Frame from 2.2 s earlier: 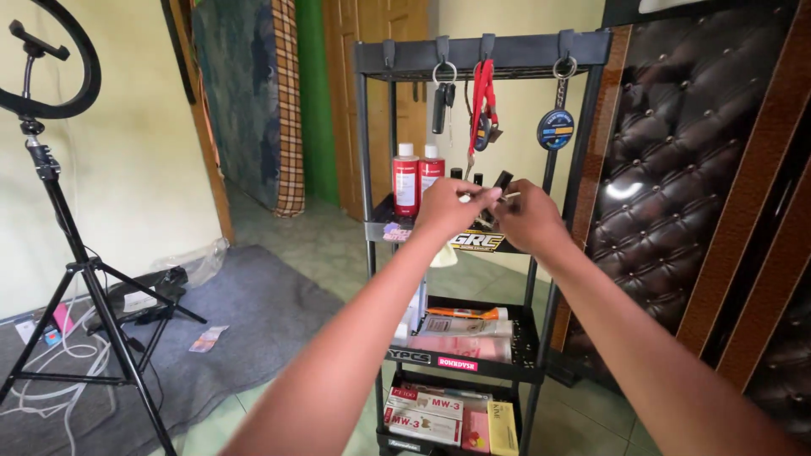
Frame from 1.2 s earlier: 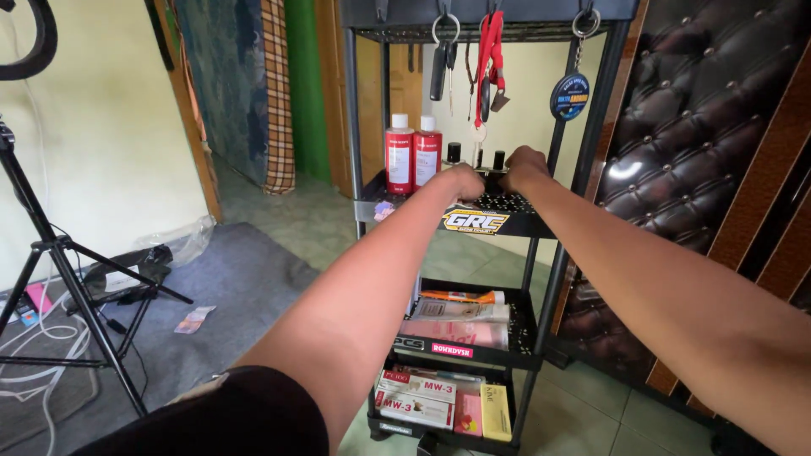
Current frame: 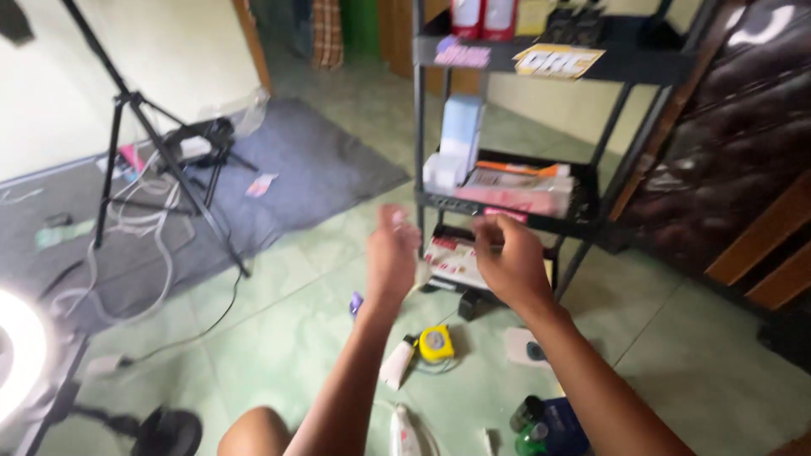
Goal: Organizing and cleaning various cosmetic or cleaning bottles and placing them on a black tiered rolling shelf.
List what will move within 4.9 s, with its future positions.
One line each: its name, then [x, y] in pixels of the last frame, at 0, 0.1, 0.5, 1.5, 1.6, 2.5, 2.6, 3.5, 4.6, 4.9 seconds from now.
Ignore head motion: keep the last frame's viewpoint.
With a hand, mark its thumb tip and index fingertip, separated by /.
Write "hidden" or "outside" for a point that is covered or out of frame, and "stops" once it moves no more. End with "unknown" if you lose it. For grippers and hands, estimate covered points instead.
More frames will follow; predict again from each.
black-capped glass perfume bottle: hidden [372, 319] [372, 319] [374, 299] [381, 288] [462, 337] [467, 340] [465, 343] hidden hidden
pale yellow wiping cloth: hidden hidden hidden [389, 361] [410, 349] [497, 353] [513, 355] [508, 360] [466, 326] [476, 345]
left hand: [402, 227]/[404, 212] [367, 260]/[369, 247] [362, 330]/[345, 330] [382, 312]/[390, 316] [383, 299]/[397, 304] [469, 337]/[477, 339] [490, 351]/[482, 346] [487, 349]/[485, 349] [472, 346]/[482, 342] [473, 372]/[489, 363]
right hand: [479, 231]/[481, 227] [458, 266]/[458, 259] [402, 334]/[398, 319] [396, 310]/[388, 306] [407, 308]/[399, 310] [509, 326]/[497, 340] [522, 320]/[510, 341] [505, 341]/[500, 331] [450, 356]/[458, 286] [479, 341]/[479, 318]

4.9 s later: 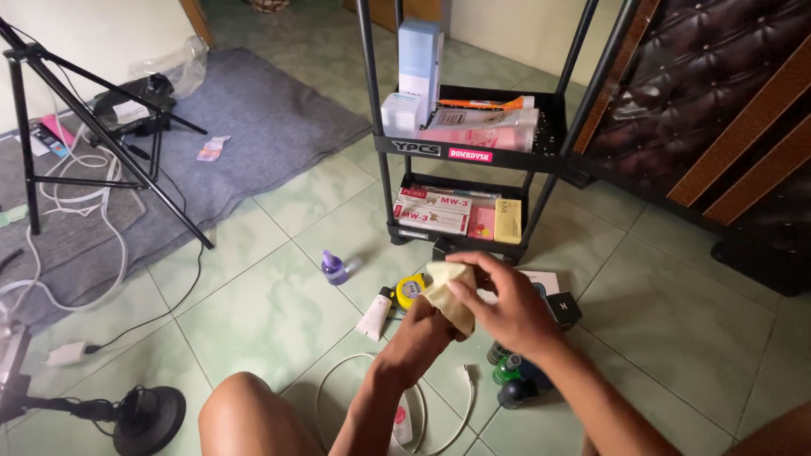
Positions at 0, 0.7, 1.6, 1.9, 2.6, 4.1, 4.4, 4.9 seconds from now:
black-capped glass perfume bottle: hidden hidden [451, 277] [470, 262] hidden [473, 88] [508, 35] outside
pale yellow wiping cloth: [449, 291] [457, 311] [478, 247] [516, 243] [447, 265] [519, 108] [561, 24] outside
left hand: [449, 318]/[465, 309] [452, 328]/[441, 289] [481, 283]/[457, 248] [475, 263]/[472, 239] [419, 244]/[460, 236] [491, 49]/[496, 68] outside outside
right hand: [451, 286]/[450, 263] [461, 309]/[450, 291] [495, 249]/[474, 248] [541, 242]/[517, 232] [458, 290]/[452, 241] [543, 105]/[529, 65] outside outside

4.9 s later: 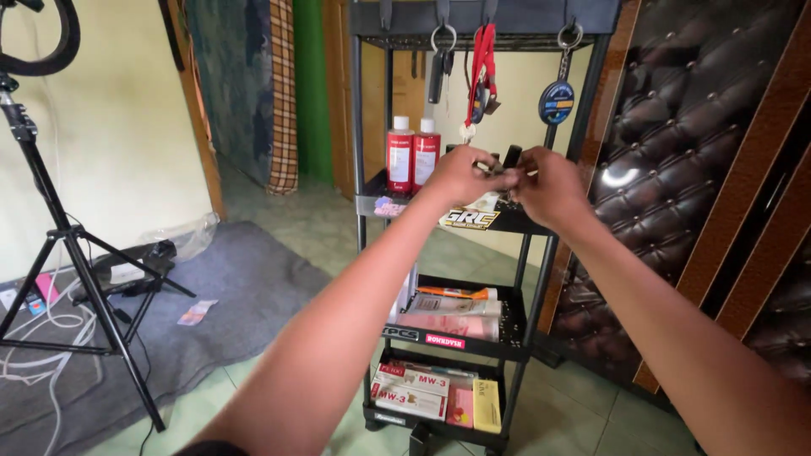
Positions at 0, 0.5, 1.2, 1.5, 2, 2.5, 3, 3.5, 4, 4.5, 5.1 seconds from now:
black-capped glass perfume bottle: [507, 172] [609, 167] [534, 174] [522, 168] [519, 171] [515, 180] [515, 180] [515, 180] hidden hidden hidden
pale yellow wiping cloth: [479, 206] [491, 197] [488, 195] [494, 193] [491, 192] hidden hidden hidden outside outside outside
left hand: [514, 183]/[491, 168] [503, 195]/[497, 183] [504, 190]/[492, 175] [503, 187]/[486, 169] [498, 184]/[485, 171] [483, 189]/[478, 184] [462, 198]/[485, 181] [471, 272]/[491, 217] [365, 445]/[380, 391] outside outside
right hand: [516, 175]/[518, 166] [597, 159]/[599, 153] [519, 183]/[525, 175] [526, 170]/[531, 158] [522, 173]/[533, 164] [536, 169]/[537, 165] [582, 168]/[582, 153] [478, 291]/[486, 251] [445, 422]/[444, 394] outside outside

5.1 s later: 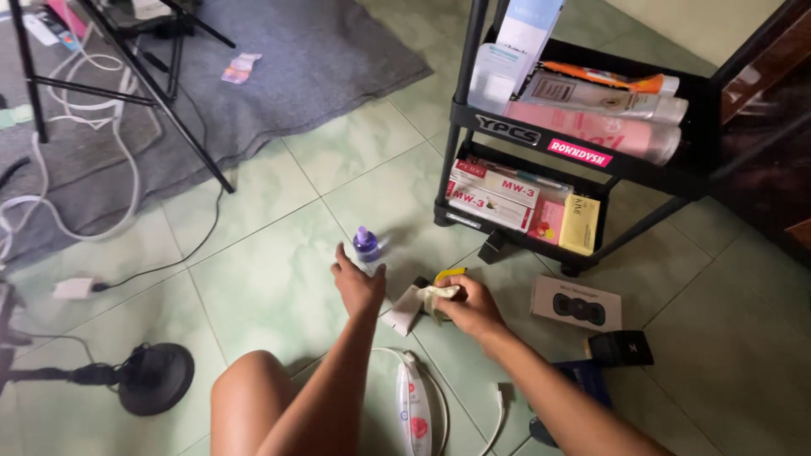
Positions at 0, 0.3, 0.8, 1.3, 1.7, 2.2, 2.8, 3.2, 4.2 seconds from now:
pale yellow wiping cloth: [438, 298] [419, 285] [376, 241] [386, 247] [488, 272] [604, 365] [710, 347] [659, 404] [669, 306]
purple spray bottle: [366, 246] [365, 246] [365, 248] [378, 249] [447, 245] [508, 278] [527, 302] [534, 330] [602, 311]
left hand: [383, 267]/[339, 243] [381, 249]/[347, 232] [373, 258]/[351, 231] [388, 264]/[375, 247] [485, 256]/[478, 248] [544, 309]/[548, 294] [529, 288]/[548, 304] [530, 283]/[566, 281] [647, 352]/[597, 308]
right hand: [436, 301]/[439, 288] [428, 286]/[425, 267] [387, 239]/[385, 238] [396, 242]/[394, 246] [491, 253]/[489, 242] [583, 310]/[563, 304] [633, 279]/[647, 254] [636, 318]/[630, 269] [639, 263]/[594, 275]

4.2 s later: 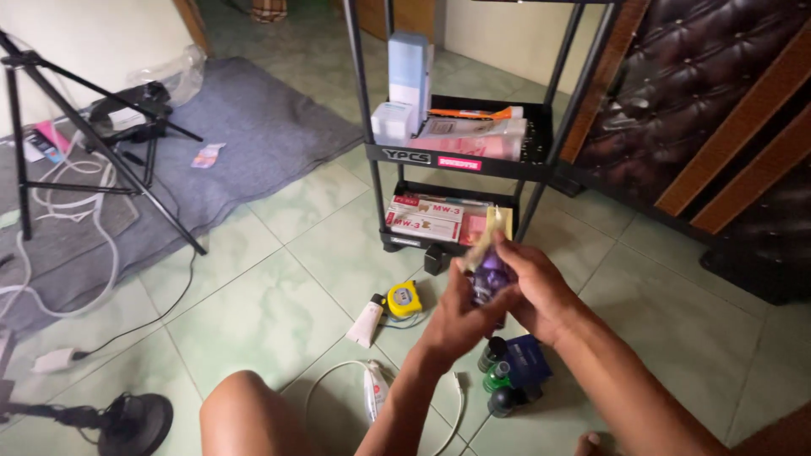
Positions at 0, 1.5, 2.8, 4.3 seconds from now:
pale yellow wiping cloth: [487, 241] [490, 235] [492, 233] [498, 253]
purple spray bottle: [489, 276] [467, 294] [466, 300] [455, 268]
left hand: [514, 292]/[484, 275] [468, 259]/[437, 209] [445, 250]/[468, 260] [434, 242]/[462, 239]
right hand: [500, 234]/[478, 251] [490, 236]/[480, 253] [492, 228]/[482, 220] [515, 237]/[500, 234]

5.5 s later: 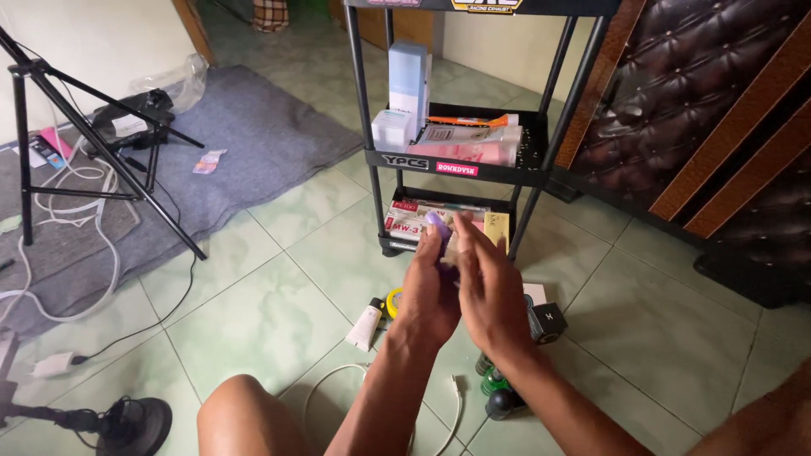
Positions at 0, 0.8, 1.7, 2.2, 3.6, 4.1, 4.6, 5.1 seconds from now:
pale yellow wiping cloth: [455, 250] [461, 292] [436, 361] [436, 361] [436, 361] [436, 361] [436, 361] hidden
purple spray bottle: [442, 247] [450, 252] [396, 258] [356, 309] outside outside outside [399, 449]
small clear bottle cap: hidden hidden hidden hidden outside outside outside [439, 436]
left hand: [431, 229]/[458, 218] [423, 222]/[457, 236] [364, 217]/[388, 236] [335, 281]/[346, 276] outside outside outside [416, 445]/[428, 405]
right hand: [464, 243]/[456, 214] [473, 277]/[465, 271] [477, 298]/[474, 295] [446, 434]/[449, 433] outside outside outside [438, 437]/[439, 414]

